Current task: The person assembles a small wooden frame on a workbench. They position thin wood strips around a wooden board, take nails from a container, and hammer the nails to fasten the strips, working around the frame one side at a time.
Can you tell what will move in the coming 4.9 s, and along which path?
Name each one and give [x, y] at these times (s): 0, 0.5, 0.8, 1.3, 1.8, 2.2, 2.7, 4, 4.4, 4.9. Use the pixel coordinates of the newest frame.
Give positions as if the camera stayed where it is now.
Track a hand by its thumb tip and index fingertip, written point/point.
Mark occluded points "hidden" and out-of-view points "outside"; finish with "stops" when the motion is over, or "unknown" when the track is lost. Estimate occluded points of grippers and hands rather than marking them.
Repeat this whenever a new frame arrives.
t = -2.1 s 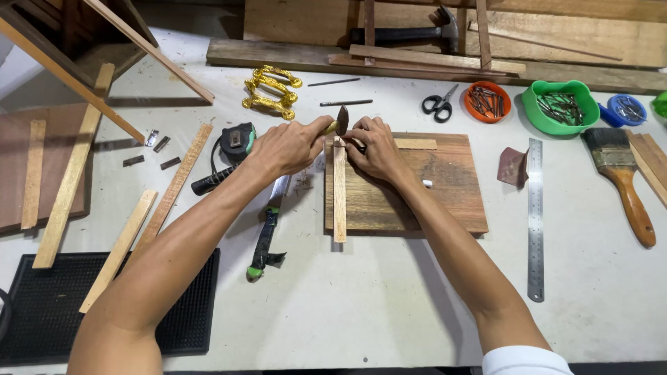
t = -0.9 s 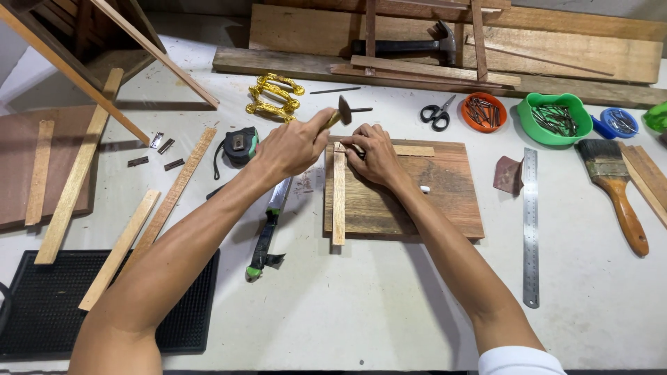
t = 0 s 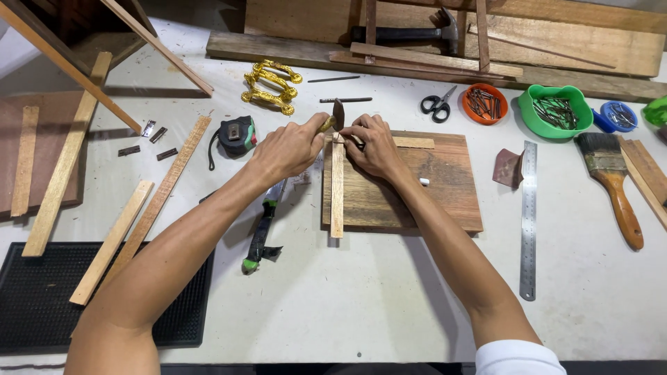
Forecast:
hammer with yellow and black handle: [273, 157] [279, 153] [271, 158] [275, 159] [239, 183] [171, 243] [169, 260] [179, 258] stops
left hand: [321, 134]/[324, 118] [323, 124]/[327, 104] [318, 135]/[320, 122] [316, 135]/[315, 125] [280, 159]/[266, 154] [214, 213]/[197, 201] [213, 226]/[188, 218] [344, 154]/[333, 159] stops
right hand: [345, 142]/[343, 133] [343, 140]/[340, 130] [343, 140]/[341, 131] [346, 140]/[341, 129] [304, 154]/[294, 127] [234, 191]/[225, 185] [239, 209]/[223, 196] [352, 143]/[350, 127] [355, 144]/[350, 135] [358, 143]/[359, 139]

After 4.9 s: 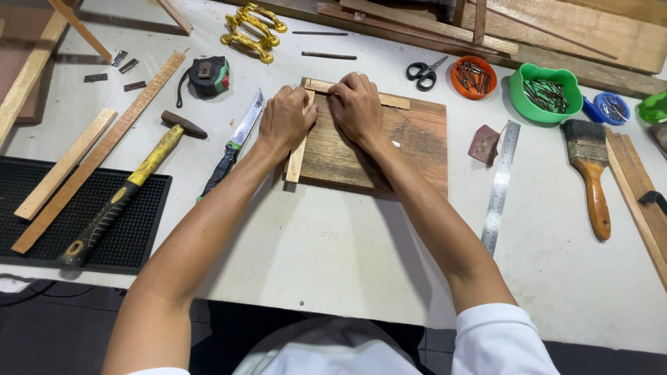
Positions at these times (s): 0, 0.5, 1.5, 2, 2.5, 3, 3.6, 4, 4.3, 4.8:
short pale wood strip: [66, 164] [66, 164] [66, 164] [65, 161] [71, 155] [55, 129] [177, 82] [265, 70] [338, 81] [385, 124]
left hand: [315, 107]/[304, 105] [318, 110]/[302, 112] [60, 198]/[31, 189] [45, 167]/[15, 158] [49, 165]/[36, 162] [31, 142]/[8, 137] [161, 98]/[148, 86] [255, 89]/[241, 75] [331, 89]/[316, 88] [388, 127]/[387, 123]
right hand: [331, 96]/[333, 92] [336, 99]/[337, 89] [102, 164]/[77, 149] [75, 138]/[35, 126] [56, 140]/[47, 137] [41, 120]/[13, 107] [179, 76]/[161, 60] [278, 68]/[268, 54] [357, 83]/[350, 69] [414, 112]/[396, 97]

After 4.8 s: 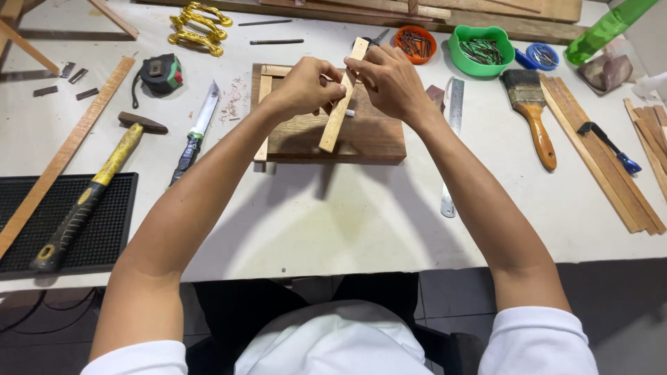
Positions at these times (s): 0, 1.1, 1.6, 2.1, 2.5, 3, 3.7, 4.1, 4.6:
short pale wood strip: [344, 95] [380, 127] [381, 124] [380, 128] [376, 126] [368, 124] [361, 123] stops
left hand: [344, 89]/[343, 87] [377, 122]/[371, 124] [362, 100]/[357, 99] [354, 83]/[351, 72] [355, 79]/[350, 74] [353, 74]/[354, 66] [354, 77]/[353, 70] stops
right hand: [366, 75]/[348, 62] [385, 116]/[371, 104] [378, 99]/[380, 84] [371, 91]/[376, 82] [368, 88]/[375, 75] [360, 84]/[367, 72] [355, 89]/[363, 80] stops

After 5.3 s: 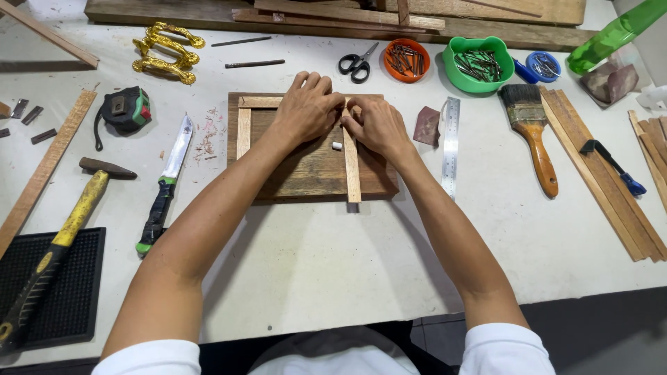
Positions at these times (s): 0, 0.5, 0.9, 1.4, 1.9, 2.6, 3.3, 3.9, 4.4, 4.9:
small metal nail: hidden hidden hidden hidden hidden hidden hidden hidden [584, 56] [522, 76]
left hand: [337, 108]/[339, 101] [344, 108]/[348, 87] [416, 134]/[427, 116] [495, 151]/[498, 139] [550, 99]/[550, 89] [552, 64]/[544, 64] [547, 62]/[547, 59] [559, 55]/[556, 54] [565, 57]/[561, 55] [512, 78]/[506, 78]
right hand: [343, 120]/[351, 108] [362, 121]/[370, 96] [453, 145]/[466, 122] [530, 158]/[542, 141] [581, 115]/[591, 103] [573, 76]/[573, 71] [554, 72]/[550, 71] [563, 65]/[562, 65] [583, 60]/[584, 53] [527, 82]/[530, 78]

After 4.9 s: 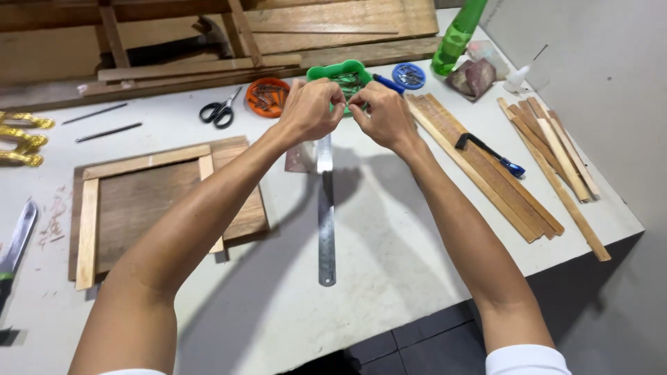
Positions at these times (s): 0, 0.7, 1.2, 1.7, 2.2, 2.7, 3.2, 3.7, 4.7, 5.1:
small metal nail: [347, 103] [204, 142] [205, 148] [213, 149] [213, 153] [212, 155] [219, 149] [217, 149] [212, 149] [209, 159]
left hand: [341, 107]/[338, 107] [192, 148]/[195, 147] [196, 157]/[196, 149] [199, 159]/[201, 150] [202, 161]/[205, 152] [203, 163]/[205, 154] [209, 148]/[208, 156] [208, 150]/[206, 156] [196, 157]/[201, 150] [175, 169]/[167, 154]
right hand: [351, 108]/[354, 104] [195, 153]/[199, 149] [202, 149]/[204, 145] [205, 149]/[206, 147] [205, 151]/[206, 148] [205, 154]/[207, 151] [205, 153]/[204, 149] [206, 153]/[204, 149] [208, 152]/[202, 143] [190, 154]/[188, 141]

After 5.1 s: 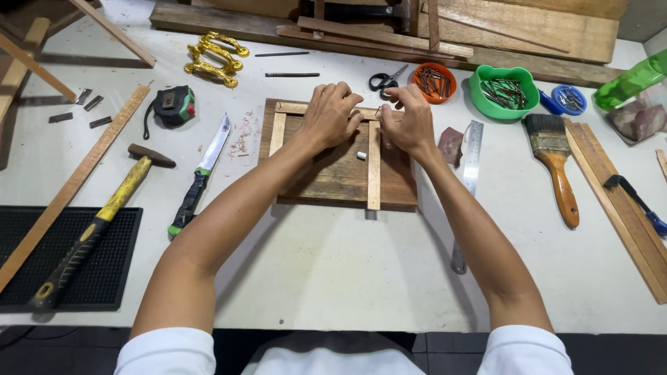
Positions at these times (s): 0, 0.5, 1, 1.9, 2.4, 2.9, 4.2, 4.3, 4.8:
hammer with yellow and black handle: [101, 221] [101, 221] [98, 238] [83, 178] [233, 130] [284, 125] [321, 130] stops
left hand: [362, 116]/[359, 99] [212, 151]/[204, 131] [83, 214]/[63, 201] [87, 178]/[71, 171] [268, 147]/[260, 134] [325, 123]/[314, 127] [364, 110]/[353, 113] stops
right hand: [386, 106]/[387, 93] [227, 135]/[216, 122] [119, 200]/[91, 192] [115, 160]/[102, 148] [292, 132]/[286, 117] [396, 118]/[398, 87] [382, 122]/[393, 106] [383, 122]/[394, 106] [390, 114]/[391, 106]

